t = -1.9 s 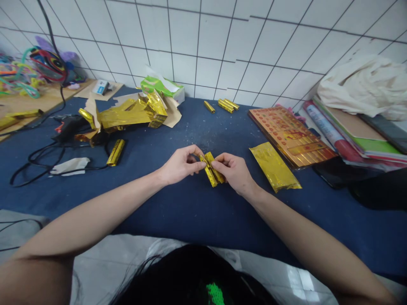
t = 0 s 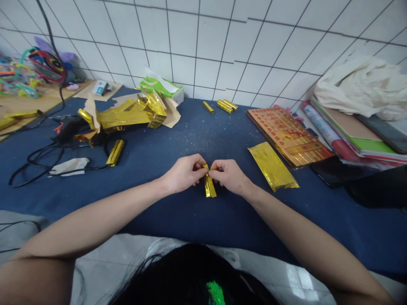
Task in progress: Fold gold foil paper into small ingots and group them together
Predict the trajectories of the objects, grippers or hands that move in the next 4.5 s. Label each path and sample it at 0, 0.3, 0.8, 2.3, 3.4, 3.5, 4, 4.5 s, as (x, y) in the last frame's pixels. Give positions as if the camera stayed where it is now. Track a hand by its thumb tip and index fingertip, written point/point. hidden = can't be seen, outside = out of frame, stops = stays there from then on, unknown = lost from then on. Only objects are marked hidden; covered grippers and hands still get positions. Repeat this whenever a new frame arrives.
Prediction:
small folded gold foil ingot: (209, 181) (209, 179) (209, 177) (205, 171) (207, 168) (207, 169) (206, 162) (206, 163)
left hand: (207, 171)/(206, 170) (205, 174)/(208, 167) (205, 176)/(209, 164) (208, 168)/(206, 158) (205, 174)/(217, 158) (208, 177)/(217, 158) (207, 167)/(214, 159) (209, 163)/(210, 160)
right hand: (210, 173)/(212, 178) (210, 171)/(212, 175) (210, 170)/(213, 174) (208, 167)/(211, 167) (211, 165)/(211, 164) (211, 165)/(212, 165) (213, 161)/(213, 158) (219, 156)/(221, 158)

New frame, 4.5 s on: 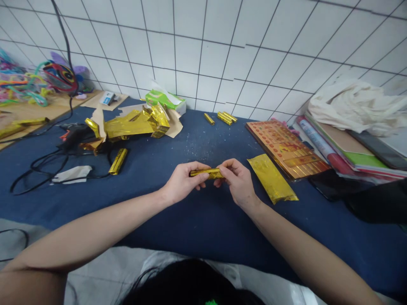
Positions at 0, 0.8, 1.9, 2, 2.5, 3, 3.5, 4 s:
left hand: (210, 175)/(211, 171) (207, 170)/(204, 162) (207, 173)/(211, 168) (208, 175)/(212, 170) (209, 176)/(214, 172) (210, 180)/(214, 173) (209, 178)/(213, 174) (207, 178)/(213, 176)
right hand: (220, 167)/(222, 170) (219, 171)/(217, 169) (212, 179)/(207, 175) (212, 179)/(207, 176) (214, 181)/(208, 182) (216, 180)/(210, 180) (214, 181)/(209, 180) (211, 180)/(211, 174)

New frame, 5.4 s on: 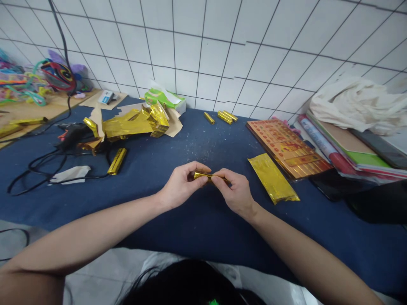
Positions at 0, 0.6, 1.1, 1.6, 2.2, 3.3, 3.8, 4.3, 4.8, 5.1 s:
small folded gold foil ingot: (209, 177) (207, 178) (207, 176) (210, 169) (210, 166) (211, 164) (205, 171) (204, 174) (202, 175) (204, 169)
left hand: (208, 179)/(210, 173) (210, 178)/(209, 176) (210, 178)/(208, 173) (203, 167)/(197, 163) (202, 164)/(199, 168) (207, 171)/(200, 160) (206, 175)/(208, 170) (207, 173)/(208, 175) (204, 166)/(206, 168) (205, 168)/(204, 166)
right hand: (213, 178)/(210, 183) (212, 179)/(209, 179) (213, 179)/(211, 176) (216, 176)/(215, 171) (218, 173)/(222, 167) (222, 165)/(223, 170) (212, 175)/(213, 175) (212, 174)/(213, 172) (212, 173)/(211, 173) (211, 173)/(211, 167)

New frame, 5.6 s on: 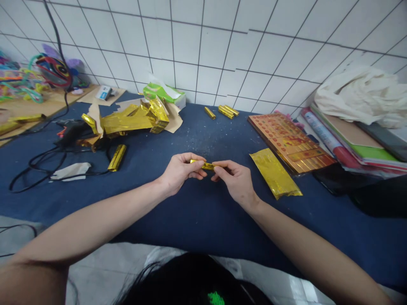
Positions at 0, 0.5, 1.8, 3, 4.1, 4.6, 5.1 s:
small folded gold foil ingot: (205, 165) (205, 165) (209, 165) (206, 165) (205, 165) (224, 119) (218, 113)
left hand: (206, 163)/(205, 162) (207, 167)/(207, 162) (210, 168)/(211, 165) (210, 171)/(214, 161) (206, 163)/(206, 161) (199, 155)/(199, 155) (200, 158)/(201, 158)
right hand: (214, 168)/(212, 165) (217, 164)/(215, 162) (215, 167)/(214, 168) (219, 163)/(217, 167) (213, 168)/(211, 164) (233, 124)/(234, 124) (224, 118)/(224, 117)

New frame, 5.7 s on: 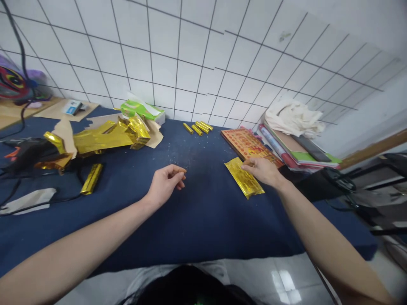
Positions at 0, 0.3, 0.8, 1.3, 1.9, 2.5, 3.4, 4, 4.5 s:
gold foil sheet with tan paper back: (244, 177) (238, 180) (191, 187) (187, 177) (189, 172) (190, 176) (191, 187) (190, 188) (188, 186)
left hand: (185, 173)/(185, 174) (188, 174)/(185, 173) (190, 182)/(185, 153) (179, 163)/(175, 171) (178, 170)/(174, 161) (176, 185)/(183, 173) (183, 249)/(196, 216) (202, 208)/(200, 179) (205, 200)/(202, 176)
right hand: (241, 166)/(244, 168) (240, 175)/(242, 177) (197, 176)/(199, 180) (203, 177)/(202, 174) (213, 172)/(208, 173) (196, 183)/(198, 172) (203, 178)/(200, 168) (198, 186)/(202, 166) (177, 195)/(175, 175)

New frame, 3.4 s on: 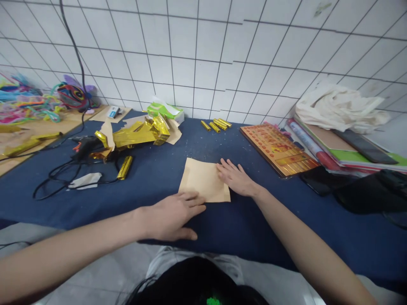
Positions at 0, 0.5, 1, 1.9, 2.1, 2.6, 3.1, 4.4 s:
left hand: (195, 237)/(209, 209) (216, 203)/(215, 175) (220, 196)/(218, 172) (220, 194)/(212, 162) (223, 195)/(215, 165) (211, 195)/(203, 166) (208, 191)/(206, 167) (212, 193)/(206, 167)
right hand: (218, 174)/(216, 165) (214, 182)/(218, 163) (192, 187)/(191, 169) (198, 187)/(198, 167) unknown

